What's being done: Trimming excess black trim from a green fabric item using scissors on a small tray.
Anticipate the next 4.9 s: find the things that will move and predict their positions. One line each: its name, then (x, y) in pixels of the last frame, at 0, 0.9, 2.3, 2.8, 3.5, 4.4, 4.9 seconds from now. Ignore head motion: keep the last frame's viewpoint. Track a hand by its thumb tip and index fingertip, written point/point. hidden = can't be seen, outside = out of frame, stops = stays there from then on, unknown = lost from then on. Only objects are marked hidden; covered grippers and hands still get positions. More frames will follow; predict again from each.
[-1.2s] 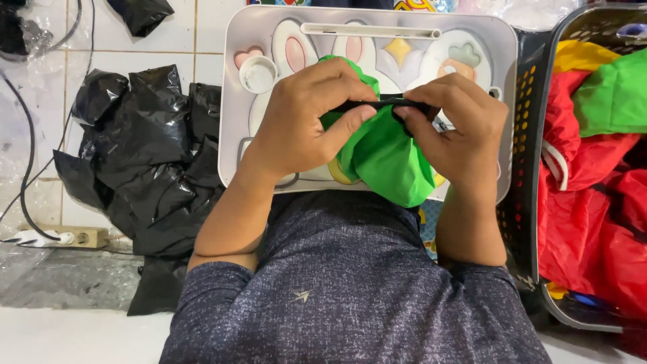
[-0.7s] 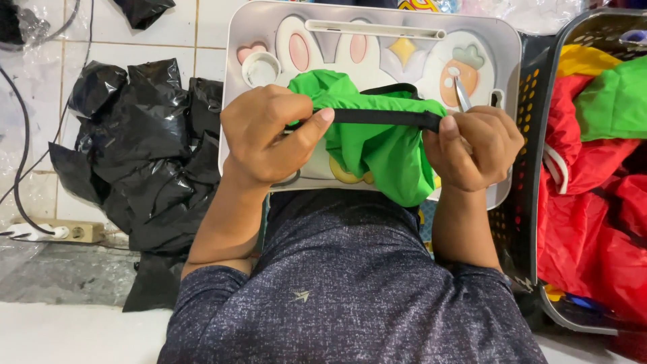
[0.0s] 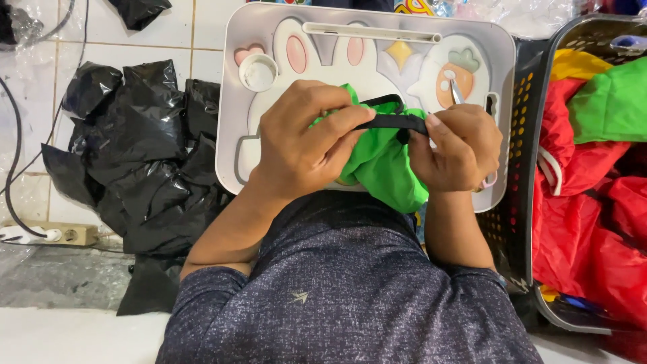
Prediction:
green fabric item with black trim: (378, 150) (375, 150) (385, 150) (386, 150) (390, 147) (366, 141) (351, 103)
left hand: (362, 113)/(371, 114) (407, 132)/(398, 113) (422, 127)/(406, 111) (420, 127)/(408, 111) (391, 118)/(398, 95) (350, 95)/(347, 94) (301, 57)/(294, 61)
right hand: (415, 123)/(429, 118) (410, 117)/(435, 130) (413, 116)/(444, 110) (407, 115)/(421, 101) (421, 111)/(433, 98) (402, 94)/(398, 57) (405, 10)/outside

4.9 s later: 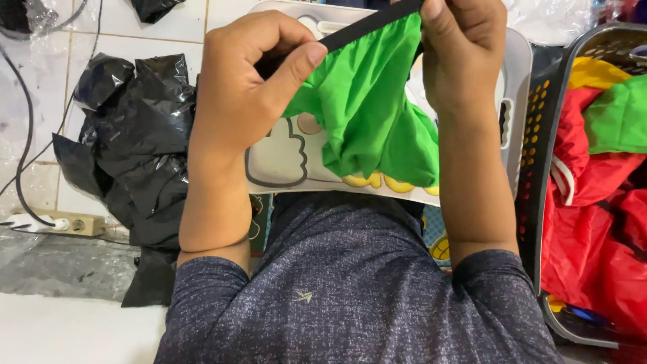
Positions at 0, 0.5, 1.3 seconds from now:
green fabric item with black trim: (369, 101) (363, 123) (375, 119)
left hand: (324, 53)/(315, 57) (356, 90)/(351, 91) (358, 99)/(353, 113)
right hand: (429, 10)/outside (381, 96)/(392, 79) (458, 98)/(453, 110)

